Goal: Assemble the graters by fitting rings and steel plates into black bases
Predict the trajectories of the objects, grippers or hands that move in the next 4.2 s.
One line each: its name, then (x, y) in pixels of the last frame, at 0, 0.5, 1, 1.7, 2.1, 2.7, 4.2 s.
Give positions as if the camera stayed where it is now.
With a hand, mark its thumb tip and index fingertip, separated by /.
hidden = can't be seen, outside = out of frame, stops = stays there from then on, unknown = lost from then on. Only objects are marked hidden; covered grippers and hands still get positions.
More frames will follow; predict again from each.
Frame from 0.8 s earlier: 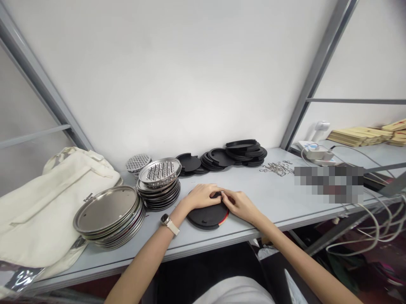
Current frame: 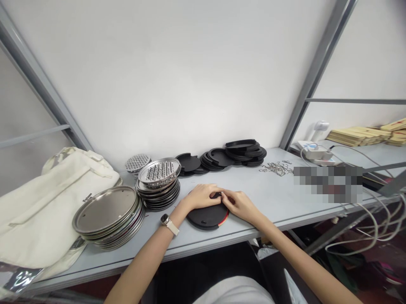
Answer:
right hand: (223, 196)/(216, 195) (223, 196)/(216, 196) (223, 196)/(217, 195) (223, 195)/(222, 201) (223, 195)/(216, 194) (222, 195)/(218, 199) (222, 194)/(220, 199)

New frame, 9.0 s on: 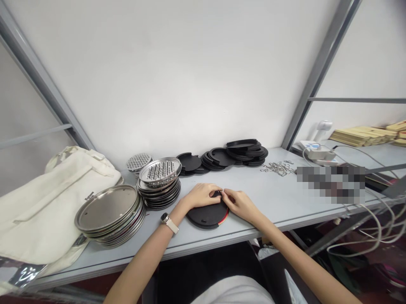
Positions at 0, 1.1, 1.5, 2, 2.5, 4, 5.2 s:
right hand: (223, 194)/(222, 201) (223, 195)/(220, 199) (223, 195)/(220, 199) (224, 194)/(220, 197) (224, 193)/(219, 196) stops

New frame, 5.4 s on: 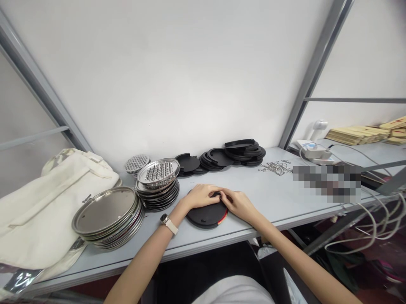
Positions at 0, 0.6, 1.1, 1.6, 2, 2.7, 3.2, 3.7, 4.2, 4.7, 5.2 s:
right hand: (222, 194)/(217, 194) (222, 194)/(218, 196) (222, 194)/(218, 196) (222, 194)/(219, 197) (223, 194)/(221, 199) (222, 194)/(219, 198) (222, 193)/(217, 194) (222, 194)/(217, 195) (223, 193)/(226, 201) (222, 193)/(216, 193) (222, 192)/(220, 197)

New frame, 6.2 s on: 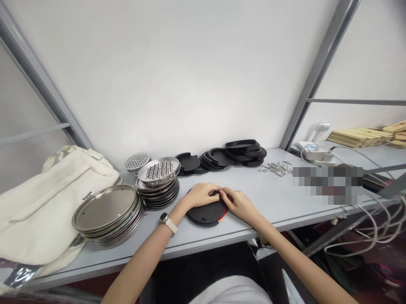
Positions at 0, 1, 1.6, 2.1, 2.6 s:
small metal ring clip: (219, 191) (220, 192) (220, 191) (211, 200) (209, 201)
left hand: (219, 195)/(222, 194) (219, 196)/(225, 191) (209, 180)/(217, 176) stops
right hand: (222, 193)/(219, 197) (221, 195)/(219, 197) (222, 192)/(223, 197) (217, 202)/(212, 200) (209, 227)/(203, 201)

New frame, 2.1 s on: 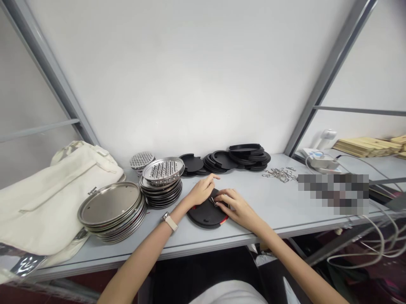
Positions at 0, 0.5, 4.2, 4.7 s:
round black grater base with steel plate: (208, 209) (208, 209) (263, 187) (263, 186)
left hand: (214, 183)/(221, 180) (214, 182)/(220, 179) (218, 188)/(222, 188) (218, 189)/(222, 188)
right hand: (220, 204)/(215, 202) (211, 228)/(206, 202) (279, 184)/(280, 188) (279, 185)/(281, 188)

